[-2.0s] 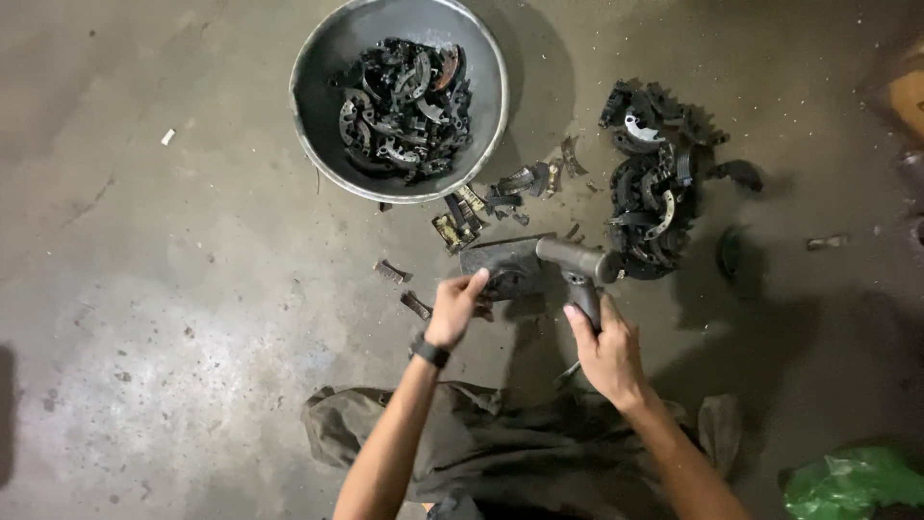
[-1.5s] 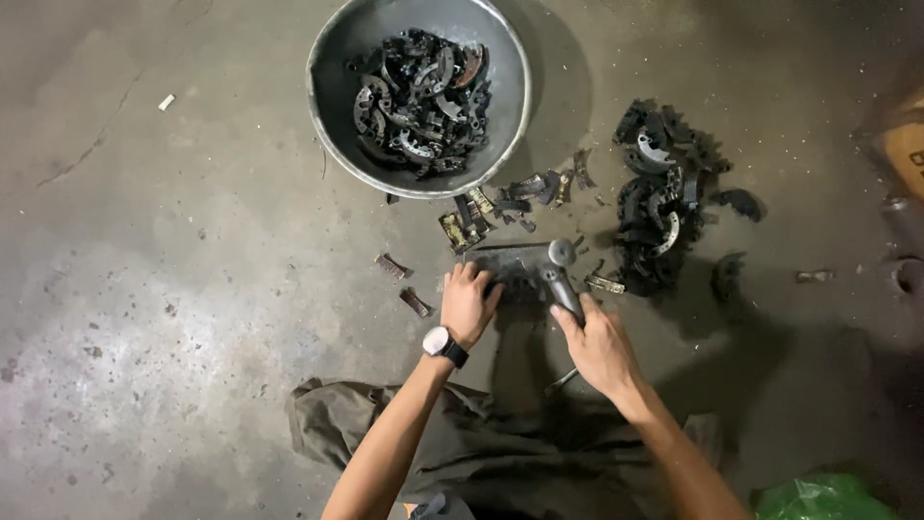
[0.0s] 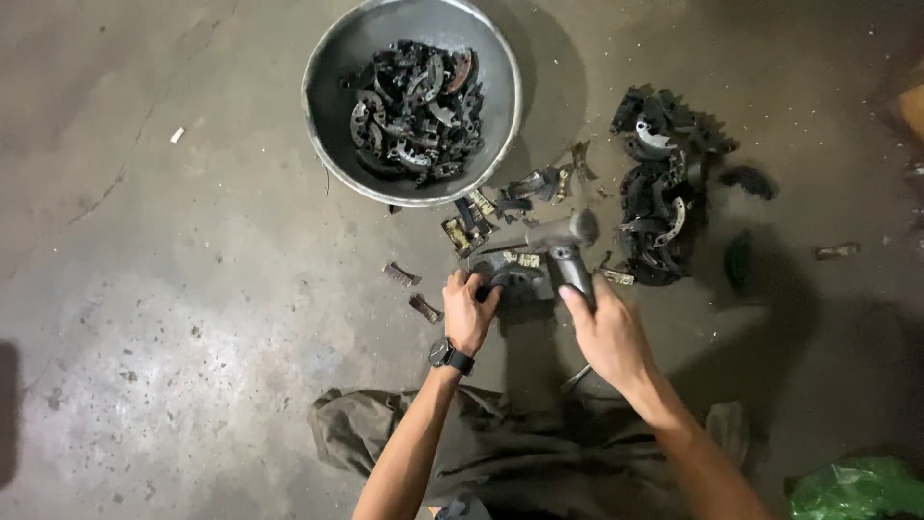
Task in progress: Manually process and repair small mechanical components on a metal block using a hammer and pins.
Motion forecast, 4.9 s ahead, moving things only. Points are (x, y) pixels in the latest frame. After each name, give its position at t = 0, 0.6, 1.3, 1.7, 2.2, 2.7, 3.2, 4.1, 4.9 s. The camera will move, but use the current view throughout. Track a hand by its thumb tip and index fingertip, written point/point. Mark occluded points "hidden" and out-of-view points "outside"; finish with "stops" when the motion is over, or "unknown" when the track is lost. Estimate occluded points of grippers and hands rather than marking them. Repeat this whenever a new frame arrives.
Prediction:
metal hammer: (569, 260) (596, 295) (579, 332) (586, 325) (573, 253) (582, 279) (560, 285) (566, 294) (600, 280)
dark curved brake shoe: (488, 274) (471, 223) hidden hidden hidden hidden hidden hidden hidden
dark curved brake shoe: hidden hidden (614, 181) (593, 181) (524, 263) (517, 276) stops
left hand: (498, 288)/(483, 288) (475, 226)/(459, 227) (619, 197)/(600, 194) (594, 200)/(582, 186) (499, 273)/(502, 269) (527, 296)/(514, 282) (524, 290)/(510, 287) (524, 296)/(510, 294) (519, 297)/(504, 297)
right hand: (569, 291)/(581, 294) (591, 324)/(593, 338) (577, 356)/(586, 358) (583, 349)/(590, 353) (567, 281)/(570, 292) (577, 306)/(590, 315) (552, 304)/(566, 292) (553, 301)/(570, 285) (579, 300)/(600, 286)

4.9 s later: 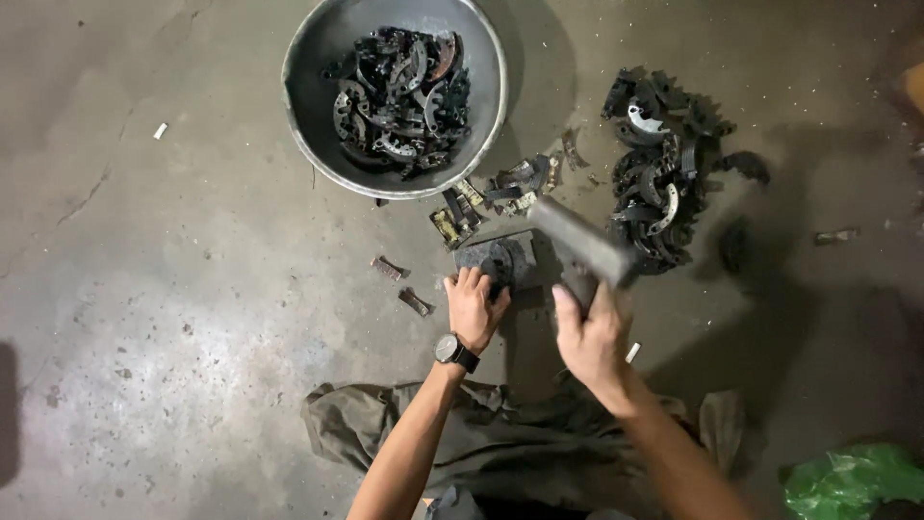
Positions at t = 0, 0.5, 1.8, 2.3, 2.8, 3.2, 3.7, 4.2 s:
metal hammer: (582, 274) (577, 272) (516, 269) (536, 274) (593, 283) (599, 313) (609, 316) (639, 305)
dark curved brake shoe: (497, 270) (496, 269) (467, 265) (474, 268) (485, 268) (484, 271) (569, 260) (556, 261)
left hand: (506, 292)/(490, 293) (488, 284)/(489, 287) (488, 280)/(477, 276) (491, 281)/(479, 279) (495, 306)/(486, 234) (483, 308)/(476, 241) (538, 269)/(559, 257) (557, 320)/(566, 300)
right hand: (561, 296)/(582, 280) (569, 299)/(577, 305) (511, 288)/(530, 278) (536, 298)/(553, 293) (583, 307)/(587, 320) (597, 338)/(608, 348) (605, 336)/(620, 332) (632, 330)/(635, 346)

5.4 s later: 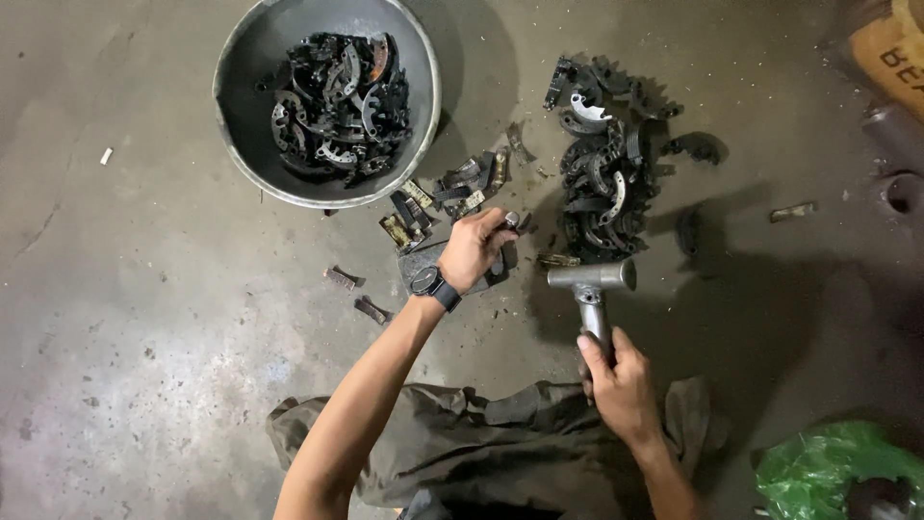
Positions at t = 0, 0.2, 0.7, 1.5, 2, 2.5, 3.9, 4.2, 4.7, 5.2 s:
metal hammer: (591, 303) (589, 303) (583, 302) (573, 230) (566, 237) (577, 252) (587, 313) (584, 312) (582, 311) (573, 290)
thin steel chisel: (508, 225) (510, 225) (512, 228) (521, 226) (513, 234) (473, 214) (514, 257) (518, 261) (520, 262) (523, 271)
left hand: (512, 236)/(502, 224) (514, 236)/(501, 226) (514, 239)/(505, 227) (515, 237)/(513, 228) (513, 237)/(509, 227) (491, 224)/(489, 211) (512, 269)/(510, 264) (517, 268)/(515, 264) (515, 268)/(517, 263) (512, 276)/(532, 261)
right hand: (582, 341)/(580, 339) (579, 340)/(578, 341) (577, 338)/(577, 345) (566, 262)/(580, 256) (570, 269)/(582, 269) (572, 291)/(576, 300) (576, 336)/(575, 315) (575, 337)/(577, 305) (572, 335)/(584, 296) (567, 308)/(575, 277)

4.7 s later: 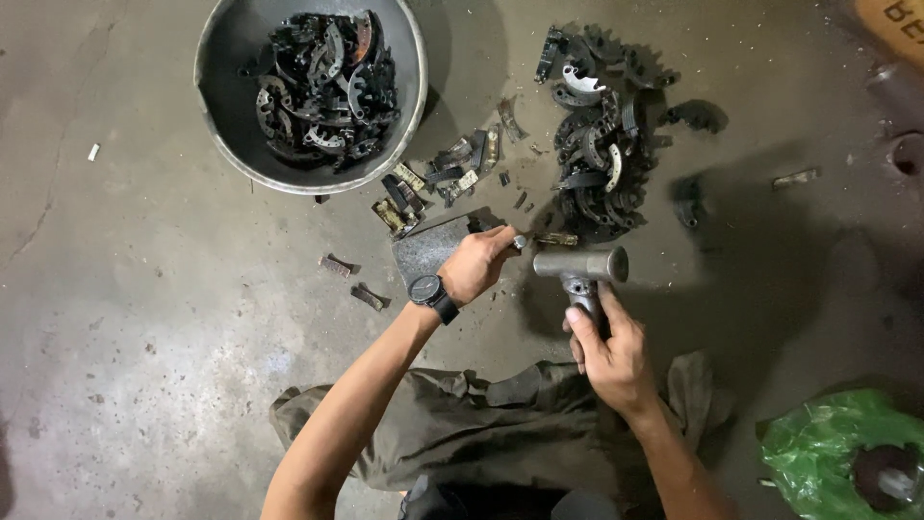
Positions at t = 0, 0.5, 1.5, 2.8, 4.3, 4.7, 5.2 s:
metal hammer: (580, 289) (571, 268) (643, 303) (643, 311) (637, 299) (595, 281) (572, 235)
thin steel chisel: (517, 243) (521, 252) (511, 310) (525, 301) (509, 213) stops
dark curved brake shoe: (482, 224) (482, 224) (493, 227) (517, 225) (494, 253) stops
left hand: (512, 248)/(513, 243) (510, 257)/(530, 241) (497, 248)/(499, 238) (507, 321)/(511, 297) (507, 228)/(497, 219) (508, 228)/(500, 217) (511, 225)/(510, 214)
right hand: (571, 314)/(582, 274) (565, 287)/(573, 254) (639, 323)/(657, 298) (532, 235)/(535, 223) (638, 312)/(626, 293) (587, 301)/(582, 291) (570, 253)/(572, 233)

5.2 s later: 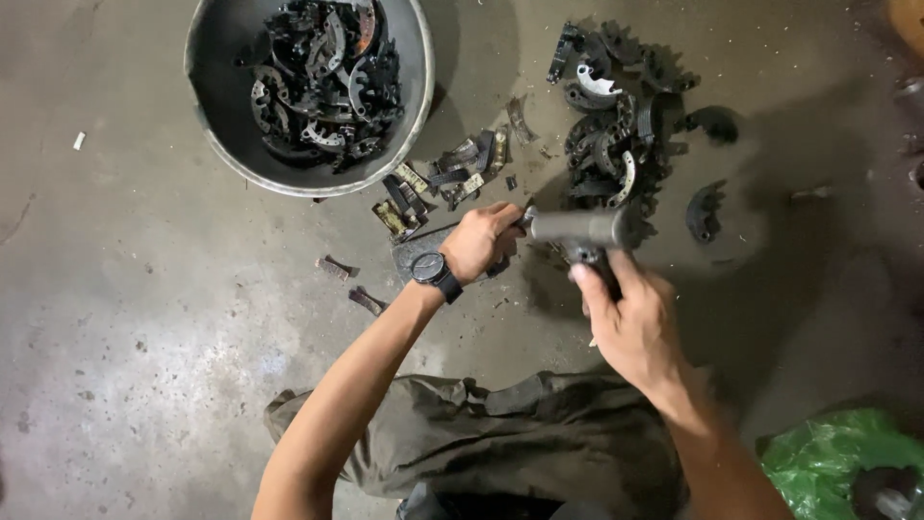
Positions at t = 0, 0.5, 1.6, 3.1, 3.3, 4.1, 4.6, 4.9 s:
metal hammer: (588, 254) (592, 240) (563, 236) (561, 245) (560, 240) (557, 210) (567, 236) (588, 280)
thin steel chisel: (524, 218) (525, 217) (517, 228) (496, 212) (502, 213) (504, 210) (481, 200) (513, 236)
left hand: (520, 232)/(518, 221) (511, 236)/(517, 222) (510, 245)/(515, 230) (495, 228)/(493, 214) (499, 228)/(497, 213) (499, 226)/(499, 214) (486, 214)/(486, 198) (507, 253)/(506, 245)
right hand: (583, 272)/(586, 249) (583, 257)/(592, 248) (553, 245)/(563, 235) (550, 256)/(557, 238) (551, 250)/(562, 238) (553, 229)/(560, 218) (559, 247)/(564, 237) (578, 291)/(578, 289)

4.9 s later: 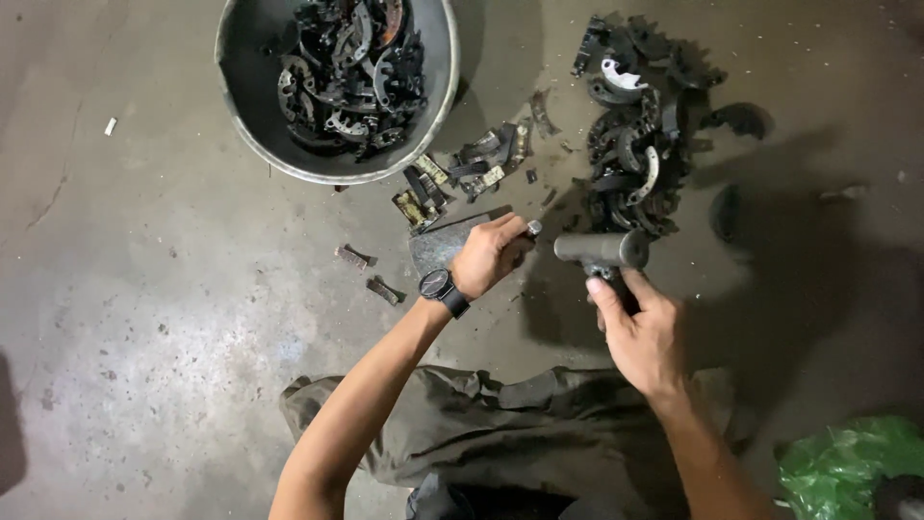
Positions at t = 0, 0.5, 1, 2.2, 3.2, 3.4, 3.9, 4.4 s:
metal hammer: (605, 273) (609, 281) (593, 258) (609, 291) (623, 285) (607, 282) (604, 303) (592, 295)
thin steel chisel: (530, 230) (539, 236) (540, 237) (542, 249) (554, 249) (541, 250) (531, 352) (531, 352)
dark curved brake shoe: (504, 217) (504, 217) (504, 217) (504, 217) (504, 217) (504, 217) (504, 217) (514, 247)
left hand: (523, 248)/(522, 239) (529, 247)/(534, 233) (528, 247)/(533, 236) (533, 257)/(533, 248) (540, 257)/(541, 249) (530, 257)/(537, 245) (525, 304)/(514, 288) (509, 262)/(507, 260)
right hand: (594, 284)/(594, 283) (598, 293)/(599, 285) (585, 274)/(591, 260) (598, 302)/(598, 292) (611, 288)/(616, 273) (598, 290)/(607, 282) (597, 310)/(605, 298) (584, 309)/(594, 294)

